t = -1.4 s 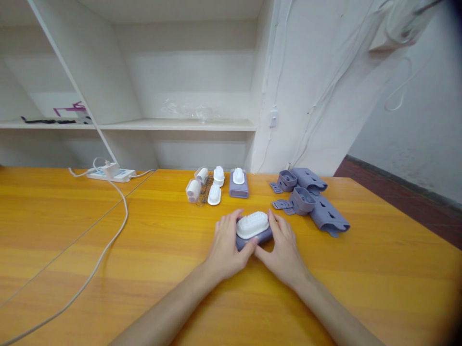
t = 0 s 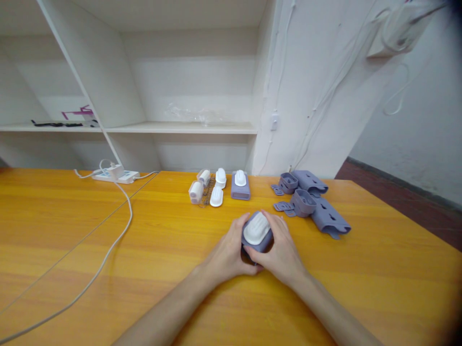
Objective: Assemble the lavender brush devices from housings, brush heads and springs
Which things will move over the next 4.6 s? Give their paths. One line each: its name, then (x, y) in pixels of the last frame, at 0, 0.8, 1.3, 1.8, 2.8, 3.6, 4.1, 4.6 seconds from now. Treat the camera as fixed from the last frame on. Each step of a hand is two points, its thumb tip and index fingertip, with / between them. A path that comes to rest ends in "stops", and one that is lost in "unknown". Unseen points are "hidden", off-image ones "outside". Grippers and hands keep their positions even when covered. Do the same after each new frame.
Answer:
white roller insert: (196, 190) (196, 190) (196, 190) (196, 190) (197, 190) (197, 189) (196, 190) (203, 198)
left hand: (260, 269)/(250, 215) (244, 246)/(246, 214) (224, 216)/(223, 203) (213, 215)/(210, 207) (211, 209)/(202, 194) (211, 207)/(203, 191) (208, 206)/(203, 194) (209, 204)/(203, 198)
right hand: (252, 244)/(261, 212) (271, 229)/(273, 212) (279, 227)/(276, 216) (279, 227)/(275, 218) (282, 225)/(278, 217) stops

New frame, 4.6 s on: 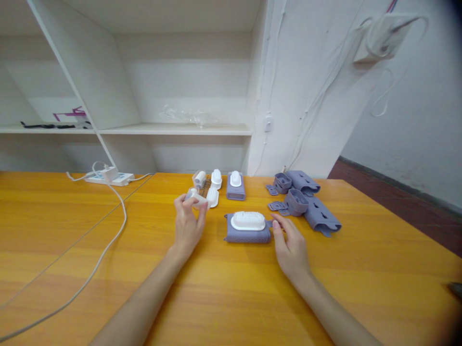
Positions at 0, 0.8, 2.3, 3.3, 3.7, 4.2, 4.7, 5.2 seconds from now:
lavender housing with white brush head: (248, 227) (247, 227) (253, 228) (253, 228) (251, 220) (251, 220) (254, 221) (252, 217)
white roller insert: (196, 199) (211, 218) (212, 221) (214, 213) (238, 229) (252, 240) (273, 236) (271, 232)
clear plastic cap: hidden hidden hidden (217, 212) (211, 223) stops
left hand: (203, 205)/(198, 199) (217, 216)/(212, 212) (215, 221)/(215, 216) (218, 221)/(221, 214) (236, 240)/(244, 229) (250, 246)/(253, 227) (255, 255)/(257, 223) (254, 254)/(257, 225)
right hand: (275, 224)/(271, 216) (247, 250)/(244, 224) (272, 236)/(268, 212) (267, 239)/(261, 219) (247, 257)/(242, 233) (252, 245)/(249, 227) (271, 233)/(274, 225) (273, 227)/(275, 222)

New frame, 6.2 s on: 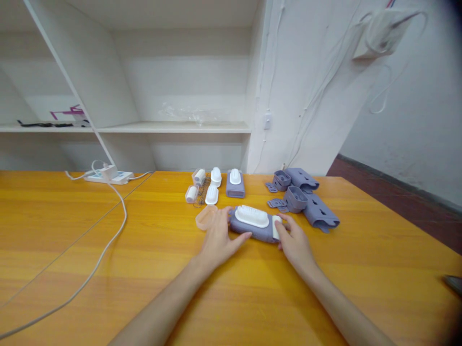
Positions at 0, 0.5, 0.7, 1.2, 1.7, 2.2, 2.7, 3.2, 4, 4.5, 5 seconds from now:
lavender housing with white brush head: (252, 223) (250, 229) (249, 230) (248, 230) (247, 228) (246, 227) (248, 231) (250, 228) (246, 223) (244, 221) (231, 212)
white roller insert: (276, 228) (272, 229) (270, 230) (268, 231) (269, 226) (268, 227) (269, 231) (272, 229) (268, 225) (266, 217) (252, 202)
left hand: (248, 234)/(236, 208) (253, 248)/(237, 208) (254, 249)/(239, 209) (253, 250)/(238, 210) (248, 240)/(240, 212) (251, 245)/(235, 214) (250, 247)/(237, 220) (252, 246)/(238, 222) (249, 239)/(237, 217) (249, 240)/(230, 213) (239, 228)/(213, 205)
right hand: (278, 221)/(276, 215) (271, 222)/(269, 217) (271, 220)/(267, 218) (266, 222)/(263, 216) (261, 228)/(264, 215) (258, 238)/(264, 209) (257, 250)/(260, 219) (270, 221)/(257, 215) (291, 215)/(278, 211) (282, 217)/(272, 214) (269, 226)/(266, 210)

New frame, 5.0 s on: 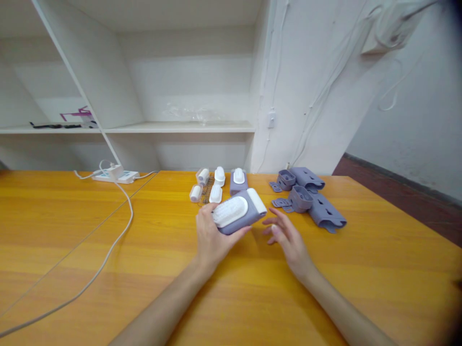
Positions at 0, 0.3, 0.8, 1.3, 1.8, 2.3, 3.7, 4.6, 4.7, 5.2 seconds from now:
lavender housing with white brush head: (236, 211) (254, 229) (247, 227) (245, 225) (245, 225) (242, 221) (254, 225) (255, 228) (254, 229) (247, 221)
white roller insert: (257, 201) (275, 222) (268, 228) (267, 224) (268, 225) hidden (280, 225) (278, 222) (278, 223) hidden
clear plastic cap: (208, 216) (208, 216) (208, 216) (213, 209) (217, 212) (260, 235) (282, 224) (281, 228) (280, 227) (264, 214)
left hand: (244, 227)/(218, 204) (261, 248)/(243, 216) (244, 227)/(236, 211) (226, 216)/(218, 216) (222, 212)/(214, 224) (248, 232)/(246, 246) (255, 247)/(237, 217) (255, 250)/(238, 217) (255, 251)/(238, 218) (251, 236)/(234, 211)
right hand: (274, 226)/(271, 210) (272, 224)/(269, 209) (258, 233)/(263, 212) (258, 231)/(263, 215) (259, 230)/(262, 216) (261, 240)/(261, 217) (284, 218)/(279, 205) (279, 222)/(273, 209) (278, 223)/(273, 210) (266, 226)/(266, 213)

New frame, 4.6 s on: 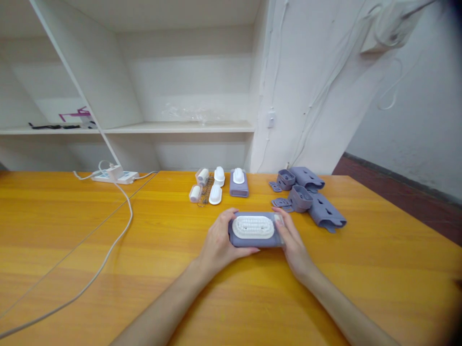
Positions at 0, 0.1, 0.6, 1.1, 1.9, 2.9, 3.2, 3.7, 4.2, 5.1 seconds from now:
lavender housing with white brush head: (254, 229) (254, 229) (246, 221) (244, 216) (252, 220) (249, 220) stops
clear plastic cap: (280, 228) (280, 228) (264, 214) (257, 205) (249, 201) (246, 201) stops
small lavender slotted plate: (278, 202) (278, 202) (278, 202) (278, 202) (278, 202) (278, 202) (278, 202) (278, 202) (276, 206) (274, 227)
left hand: (255, 251)/(238, 217) (255, 251)/(237, 218) (250, 236)/(233, 211) (244, 233)/(235, 210) (244, 241)/(248, 225) (238, 235)/(244, 220) (249, 237)/(243, 220) (253, 240)/(244, 219) (253, 240)/(244, 219) (204, 209)/(204, 207)
right hand: (278, 222)/(272, 209) (278, 224)/(273, 210) (265, 226)/(266, 213) (257, 236)/(254, 221) (260, 230)/(259, 213) (259, 231)/(258, 214) (268, 225)/(267, 212) (269, 223)/(270, 208) (271, 223)/(271, 211) (272, 227)/(269, 224)

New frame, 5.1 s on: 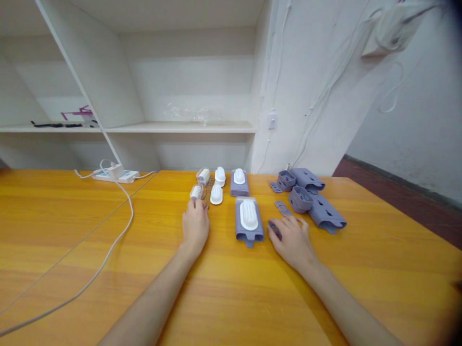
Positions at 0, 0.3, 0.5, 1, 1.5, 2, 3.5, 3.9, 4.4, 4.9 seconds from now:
lavender housing with white brush head: (248, 219) (248, 219) (248, 219) (247, 214) (236, 210) (235, 215) stops
small lavender slotted plate: (274, 228) (271, 220) (269, 218) (269, 219) (271, 227) (273, 226) (259, 246) (254, 236) (255, 241) (252, 236)
long metal spring: (205, 196) (212, 183) (250, 198) (259, 219) (258, 216) (259, 224) (286, 227) (286, 230) (288, 233) (287, 235)
left hand: (205, 208)/(205, 207) (215, 208)/(215, 208) (236, 228)/(240, 226) (262, 251)/(264, 240) (244, 229)/(240, 230) (256, 253)/(253, 252) (267, 261)/(259, 236) (260, 253)/(255, 226) (250, 249)/(259, 224) (250, 250)/(257, 222)
right hand: (272, 228)/(269, 225) (273, 225)/(270, 215) (267, 238)/(268, 212) (277, 220)/(277, 221) (268, 228)/(276, 235) (274, 228)/(280, 236) (273, 222)/(268, 227) (266, 231)/(263, 227) (265, 235)/(261, 227) (261, 237)/(260, 228)

